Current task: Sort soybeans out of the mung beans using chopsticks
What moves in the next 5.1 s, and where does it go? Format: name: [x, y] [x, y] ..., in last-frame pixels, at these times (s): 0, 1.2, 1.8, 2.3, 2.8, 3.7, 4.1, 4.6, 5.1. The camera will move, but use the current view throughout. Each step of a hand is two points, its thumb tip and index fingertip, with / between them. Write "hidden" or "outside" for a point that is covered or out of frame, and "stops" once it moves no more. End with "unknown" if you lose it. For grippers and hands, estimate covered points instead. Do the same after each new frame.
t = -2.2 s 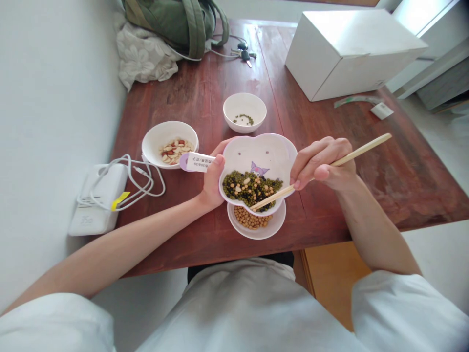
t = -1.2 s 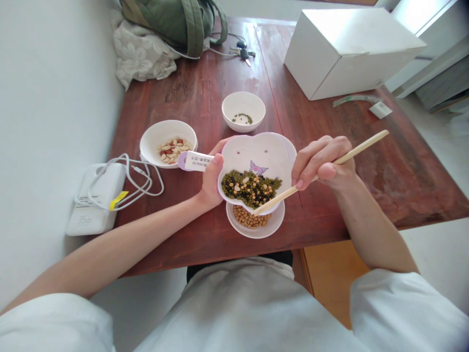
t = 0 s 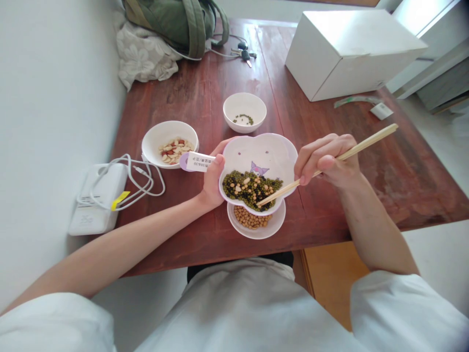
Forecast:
pair of wooden chopsticks: [327, 165] [322, 171] [320, 163] [319, 160] [331, 147] [314, 145] [313, 149] [319, 148] [321, 148]
right hand: [322, 168]/[302, 187] [332, 171]/[306, 188] [340, 146]/[306, 176] [329, 145]/[302, 173] [315, 150]/[306, 173] [292, 166]/[286, 179] [296, 168]/[288, 182] [303, 166]/[294, 180] [305, 166]/[295, 179]

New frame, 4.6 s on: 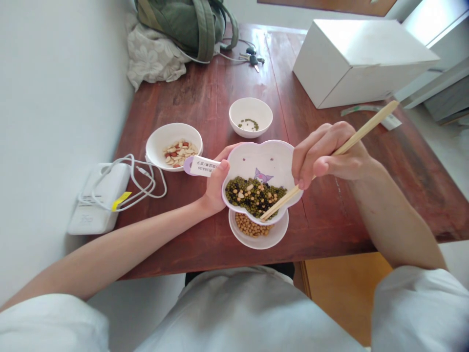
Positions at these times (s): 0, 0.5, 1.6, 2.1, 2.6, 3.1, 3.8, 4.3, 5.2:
pair of wooden chopsticks: [329, 161] [331, 161] [335, 162] [347, 147] [346, 150] [341, 156] [330, 161] [330, 160] [334, 154]
right hand: [312, 180]/[300, 191] [315, 180]/[302, 190] [312, 181]/[302, 193] [326, 153]/[307, 174] [314, 158]/[309, 182] [319, 167]/[309, 186] [310, 175]/[299, 190] [313, 174]/[302, 187] [299, 171]/[296, 186]

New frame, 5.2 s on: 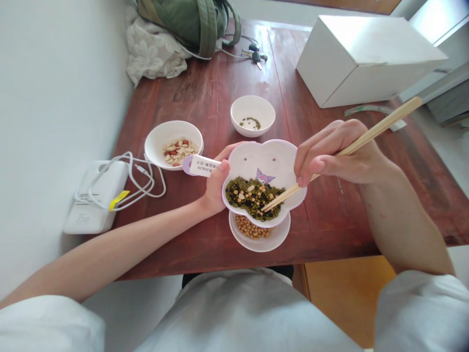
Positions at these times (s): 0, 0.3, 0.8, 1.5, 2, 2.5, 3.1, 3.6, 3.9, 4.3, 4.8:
pair of wooden chopsticks: [341, 155] [330, 161] [327, 164] [330, 159] [331, 162] [332, 164] [335, 160] [334, 162] [329, 163] [341, 157] [332, 162]
right hand: [304, 173]/[299, 188] [301, 178]/[295, 191] [305, 180]/[298, 194] [298, 174]/[293, 191] [309, 175]/[301, 193] [312, 176]/[302, 194] [311, 176]/[303, 192] [314, 175]/[304, 194] [311, 178]/[301, 195] [322, 169]/[306, 190] [297, 178]/[294, 194]

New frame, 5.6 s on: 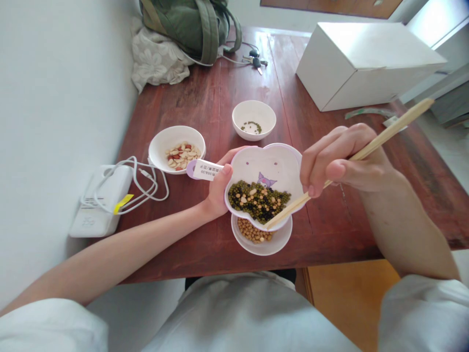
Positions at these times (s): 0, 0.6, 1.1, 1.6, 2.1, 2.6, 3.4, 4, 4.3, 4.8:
pair of wooden chopsticks: [349, 163] [369, 144] [371, 147] [371, 149] [372, 151] [365, 160] [358, 160] [350, 162] [345, 166] [341, 168]
right hand: [329, 179]/[313, 198] [320, 163]/[318, 182] [321, 172]/[319, 187] [316, 171]/[318, 186] [321, 175]/[319, 189] [323, 189]/[315, 200] [323, 185]/[311, 198] [312, 185]/[304, 199] [305, 188]/[300, 200] [307, 188]/[301, 201]

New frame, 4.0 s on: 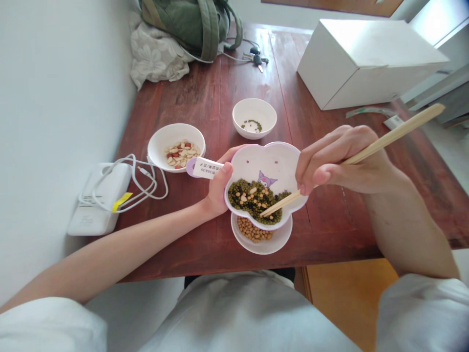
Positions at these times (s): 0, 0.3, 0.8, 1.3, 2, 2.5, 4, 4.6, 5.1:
pair of wooden chopsticks: [352, 161] [347, 165] [343, 167] [356, 162] [344, 162] [342, 164] [346, 164] [337, 165] [340, 165]
right hand: [313, 184]/[305, 198] [306, 187]/[301, 199] [309, 187]/[301, 201] [333, 180]/[314, 199] [308, 185]/[303, 198] [316, 183]/[306, 198] [309, 187]/[304, 201] [306, 182]/[301, 197] [311, 183]/[303, 196]

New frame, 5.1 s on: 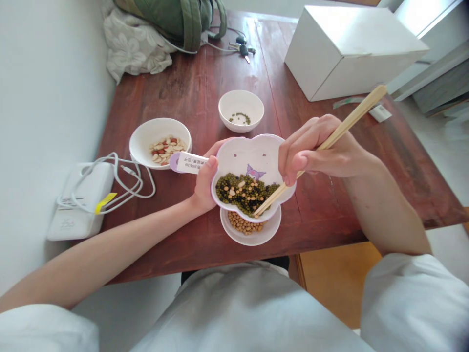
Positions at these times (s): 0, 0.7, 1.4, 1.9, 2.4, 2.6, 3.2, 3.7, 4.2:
pair of wooden chopsticks: [320, 153] [321, 153] [320, 154] [321, 154] [323, 154] [322, 153] [348, 130] [333, 149] [323, 151]
left hand: [215, 156]/[240, 153] [215, 154]/[240, 142] [216, 153]/[240, 146] stops
right hand: [291, 171]/[288, 187] [288, 176]/[289, 189] [287, 174]/[288, 188] [287, 171]/[291, 187] [290, 172]/[292, 187] [290, 171]/[294, 186] [310, 137]/[301, 165] [282, 182]/[288, 190] [287, 168]/[290, 187]

